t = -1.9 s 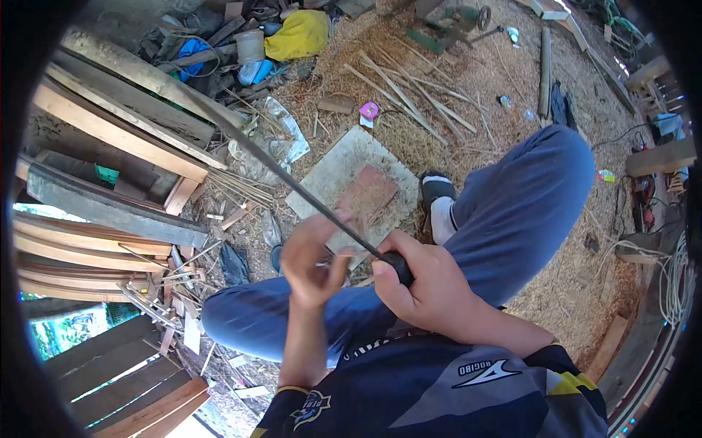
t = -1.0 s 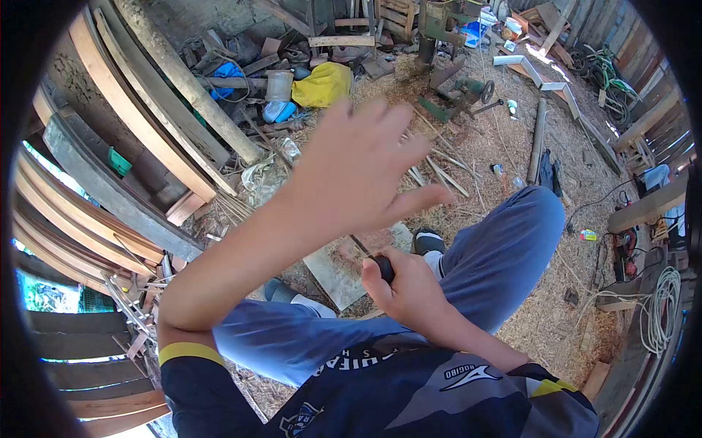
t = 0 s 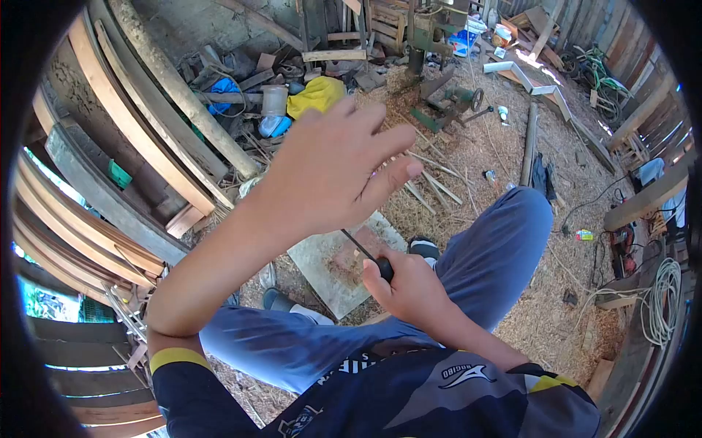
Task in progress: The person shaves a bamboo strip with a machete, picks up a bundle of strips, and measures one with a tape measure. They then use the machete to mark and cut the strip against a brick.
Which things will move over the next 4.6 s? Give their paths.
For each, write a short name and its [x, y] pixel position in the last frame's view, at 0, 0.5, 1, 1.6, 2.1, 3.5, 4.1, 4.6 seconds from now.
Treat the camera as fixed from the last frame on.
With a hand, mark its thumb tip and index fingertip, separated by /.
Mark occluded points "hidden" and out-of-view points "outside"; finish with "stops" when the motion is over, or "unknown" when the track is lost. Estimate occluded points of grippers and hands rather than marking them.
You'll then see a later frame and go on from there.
black-handled machete: [346, 232] [320, 205] [277, 246] [286, 228] [312, 215] [309, 221] [313, 219] [323, 217]
left hand: [409, 171]/[397, 147] [317, 191]/[303, 163] [310, 260]/[346, 261] [356, 249]/[350, 263] [363, 243]/[360, 257] [363, 250]/[360, 267] stops
right hand: [367, 264]/[381, 273] [364, 261]/[377, 269] [332, 296]/[347, 292] [346, 284]/[354, 278] [360, 271]/[367, 268] [363, 284]/[372, 281] [362, 278]/[373, 275] [364, 270]/[374, 270]

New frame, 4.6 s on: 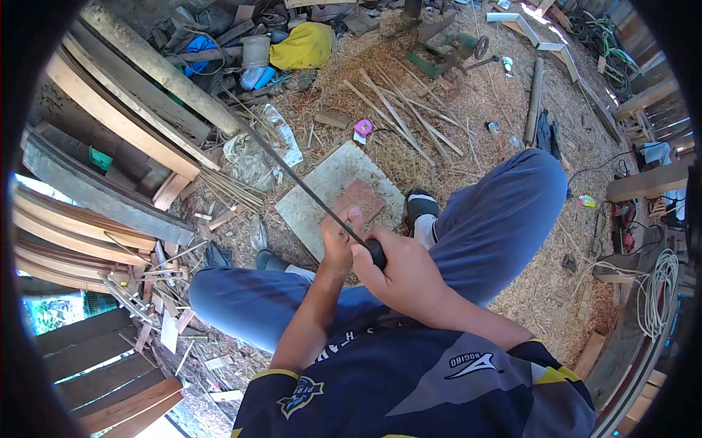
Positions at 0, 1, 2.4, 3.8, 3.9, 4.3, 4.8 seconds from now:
black-handled machete: [305, 187] [307, 168] [284, 164] [337, 206] [333, 199] [325, 182] [328, 183]
thin bamboo strip: hidden hidden hidden [328, 192] [322, 185] [324, 168] [331, 172]
left hand: [354, 212]/[352, 229] [302, 206]/[286, 179] [280, 183]/[275, 178] [283, 213]/[264, 182] [277, 215]/[252, 177] [270, 206]/[245, 173] [288, 203]/[260, 162]
right hand: [357, 251]/[369, 248] [342, 225]/[363, 229] [320, 227]/[332, 213] [344, 235]/[356, 233] [345, 233]/[357, 231] [340, 221]/[352, 222] [342, 220]/[352, 218]

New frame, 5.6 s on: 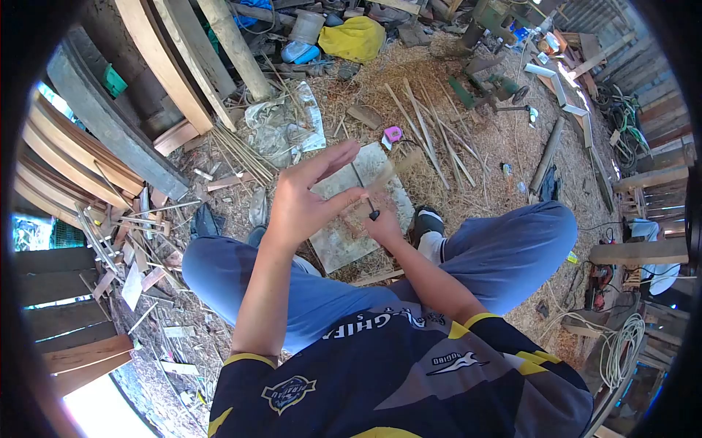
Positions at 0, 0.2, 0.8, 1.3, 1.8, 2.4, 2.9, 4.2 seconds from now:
thin bamboo strip: [380, 178] [378, 178] [341, 160] [352, 152] [363, 145] [362, 145] [375, 145] [342, 164]
thin bamboo strip: [403, 168] [397, 171] [356, 155] [374, 148] [384, 142] [384, 139] [396, 143] [367, 146]
left hand: [360, 193]/[348, 140] [371, 198]/[368, 149] [340, 148]/[340, 129] [323, 144]/[302, 113] [336, 156]/[298, 107] [361, 165]/[317, 110] [366, 170]/[333, 115] [351, 152]/[345, 139]
right hand: [365, 219]/[374, 224] [366, 219]/[375, 222] [364, 215]/[371, 217] [366, 211]/[373, 213] [363, 206]/[371, 204] [366, 210]/[374, 208] [366, 214]/[372, 210] [369, 223]/[375, 222]

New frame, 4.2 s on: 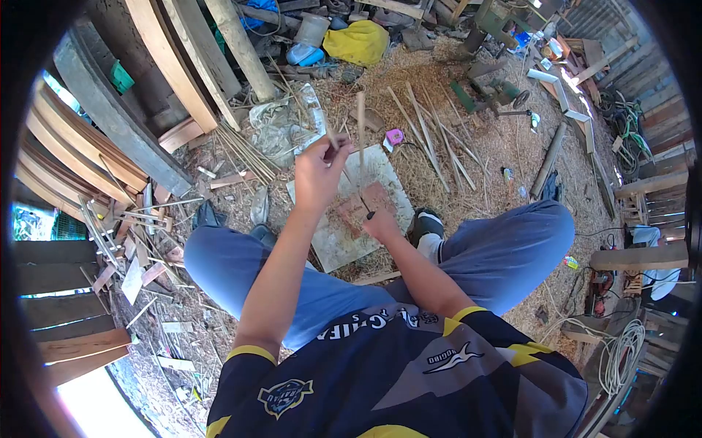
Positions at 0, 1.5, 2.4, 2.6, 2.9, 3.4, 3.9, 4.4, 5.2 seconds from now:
black-handled machete: [354, 189] [352, 191] [355, 196] [356, 192] [351, 188] [345, 193] [344, 197] [335, 193] [361, 204]
thin bamboo strip: [341, 161] [309, 149] [307, 157] [309, 156] [307, 155] [296, 170] [296, 174] [297, 176] [308, 178]
thin bamboo strip: [362, 140] [312, 117] [354, 153] stops
left hand: [349, 149]/[344, 137] [306, 132]/[310, 124] [295, 140]/[299, 133] [298, 137]/[302, 131] [300, 142]/[304, 138] [290, 158]/[296, 156] [283, 161]/[288, 158] [285, 164]/[288, 162] [299, 166]/[304, 166]
right hand: [368, 223]/[375, 223] [365, 225]/[372, 225] [368, 229]/[377, 234] [368, 227]/[376, 235] [359, 218]/[369, 224] [353, 224]/[365, 229] [355, 229]/[363, 229] [356, 229]/[364, 229] [375, 239]/[382, 243]

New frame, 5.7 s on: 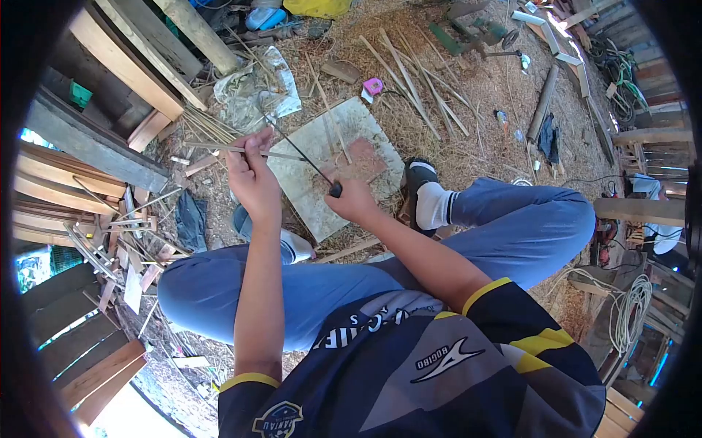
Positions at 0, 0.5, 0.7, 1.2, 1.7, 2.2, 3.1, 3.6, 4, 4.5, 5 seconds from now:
black-handled machete: [304, 157] [300, 161] [296, 160] [323, 168] [347, 176] [330, 169] [307, 171] [315, 186] stops
thin bamboo strip: [263, 153] [255, 159] [259, 160] [267, 158] [266, 159] [264, 156] [198, 163] [248, 124] [262, 104] [284, 107] [284, 119]
pink tape measure: [373, 85] [373, 85] [373, 85] [373, 85] [373, 85] [373, 85] [373, 85] [373, 85] [370, 84] [360, 90] [301, 47]
left hand: [251, 142]/[256, 139] [236, 148]/[241, 146] [244, 149]/[249, 148] [251, 146]/[258, 144] [251, 146]/[256, 144] [249, 145]/[255, 142] [174, 135]/[180, 135] [228, 105]/[246, 101] [251, 99]/[267, 98] [272, 96]/[287, 99] [273, 95]/[279, 102]
right hand: [326, 197]/[336, 193] [333, 204]/[341, 197] [330, 200]/[340, 199] [345, 203]/[353, 200] [363, 207]/[369, 206] [355, 210]/[362, 206] [325, 206]/[324, 187] [363, 122]/[367, 116] [373, 86]/[374, 74] [359, 94]/[364, 83] [291, 51]/[298, 33]

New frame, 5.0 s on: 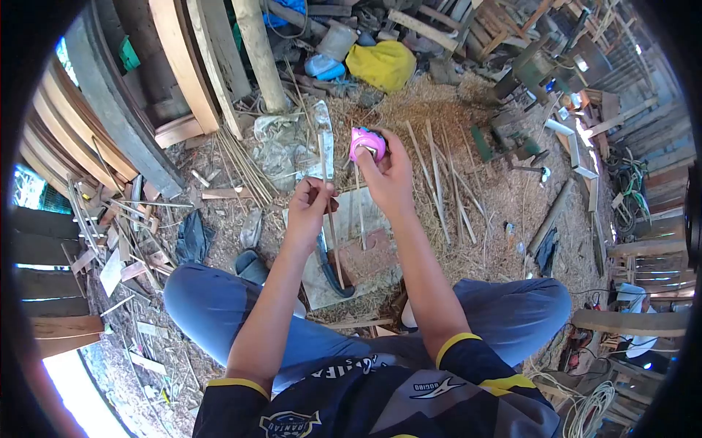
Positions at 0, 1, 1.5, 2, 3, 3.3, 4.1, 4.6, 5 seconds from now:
thin bamboo strip: [329, 210] [323, 216] [322, 216] [311, 214] [268, 242] [267, 249] [279, 253] [284, 251] [274, 253]
pink tape measure: [367, 146] [366, 221] [361, 226] [341, 250] [335, 301] [356, 322] [390, 320] [395, 313] [400, 266]
left hand: [326, 183]/[328, 190] [316, 228]/[335, 225] [315, 229]/[331, 233] [306, 226]/[323, 231] [224, 197]/[244, 189] [204, 195]/[219, 183] [193, 197]/[204, 183] [198, 194]/[208, 182] [233, 189]/[251, 190]
right hand: [359, 151]/[369, 131] [352, 241]/[375, 193] [348, 245]/[369, 192] [340, 269]/[321, 215] [335, 313]/[332, 284] [353, 332]/[351, 309] [386, 334]/[386, 314] [393, 326]/[390, 305] [395, 281]/[405, 248]

